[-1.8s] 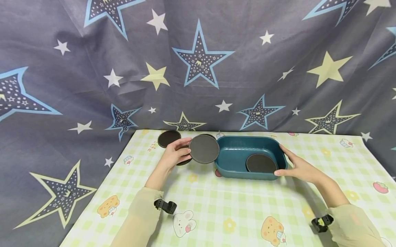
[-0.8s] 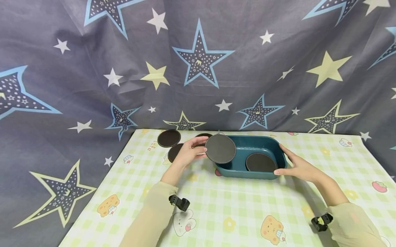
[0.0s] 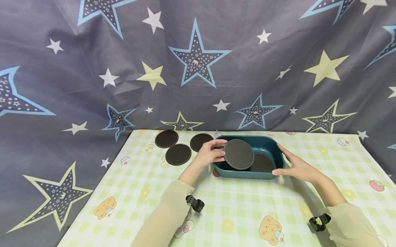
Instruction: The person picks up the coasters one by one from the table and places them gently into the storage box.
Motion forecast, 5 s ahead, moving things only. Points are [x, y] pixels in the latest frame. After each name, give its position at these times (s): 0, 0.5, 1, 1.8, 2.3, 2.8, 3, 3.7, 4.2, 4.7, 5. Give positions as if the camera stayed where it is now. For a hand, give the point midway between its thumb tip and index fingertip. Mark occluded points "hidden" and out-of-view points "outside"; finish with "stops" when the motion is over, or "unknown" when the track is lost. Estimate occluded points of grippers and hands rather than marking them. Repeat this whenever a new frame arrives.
round dark brown coaster: [238, 154] [248, 155] [254, 157] [257, 160] [257, 161] stops
left hand: [221, 147] [231, 147] [238, 149] [242, 152] [241, 155] [241, 156] [240, 155] [232, 147] [211, 139] [186, 137] [176, 139]

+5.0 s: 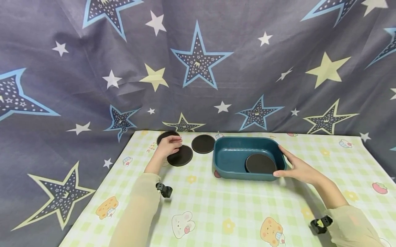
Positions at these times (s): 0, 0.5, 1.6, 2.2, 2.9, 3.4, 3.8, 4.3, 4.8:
round dark brown coaster: [180, 156] [180, 156] [182, 156] [182, 155] [184, 149] [189, 144] [196, 142] [208, 144] [224, 147]
left hand: [178, 140] [168, 145] [173, 153] [168, 150] [169, 143] [173, 139] [179, 138] [192, 139] [207, 141]

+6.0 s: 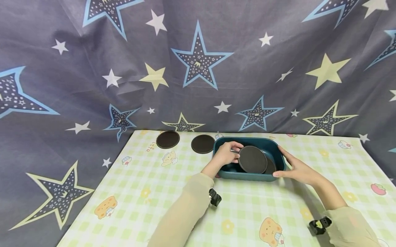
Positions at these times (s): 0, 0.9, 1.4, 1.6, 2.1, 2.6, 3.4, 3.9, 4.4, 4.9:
round dark brown coaster: [252, 160] [258, 165] stops
left hand: [236, 151] [241, 157] [242, 156] [238, 152] [224, 138] [206, 130] [194, 136] [196, 141] [190, 139] [189, 137]

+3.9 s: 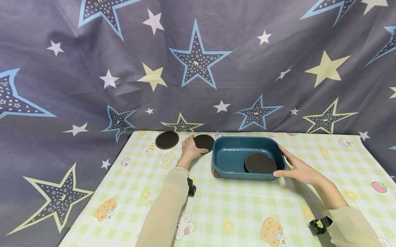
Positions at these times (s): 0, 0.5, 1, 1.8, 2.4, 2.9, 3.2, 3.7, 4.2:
round dark brown coaster: [203, 143] [201, 144] [202, 142] [202, 134] [211, 136] [222, 143] [230, 147] [243, 154] [251, 160]
left hand: [195, 141] [190, 139] [189, 137] [188, 130] [196, 131] [208, 136] [215, 139] [228, 145] [236, 150]

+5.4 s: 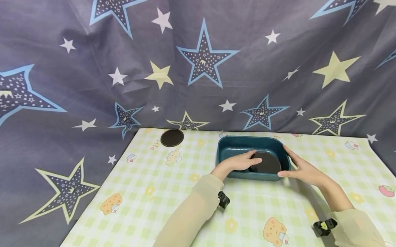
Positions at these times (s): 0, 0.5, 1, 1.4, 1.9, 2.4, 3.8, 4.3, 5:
round dark brown coaster: [172, 138] [172, 138] [172, 138] [172, 138] [172, 138] [172, 138] [179, 134] [196, 131] [228, 141]
left hand: [253, 154] [246, 148] [231, 140] [210, 130] [179, 123] [163, 129] [165, 130] [180, 128] [212, 136]

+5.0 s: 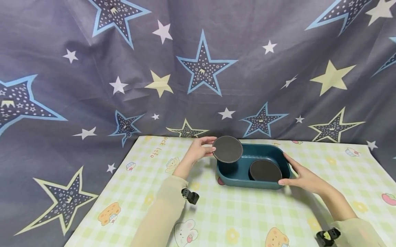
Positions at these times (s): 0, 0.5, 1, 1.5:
round dark brown coaster: [228, 149] [248, 160] [260, 168] [266, 171]
left hand: [211, 143] [232, 151] [243, 160] [249, 163]

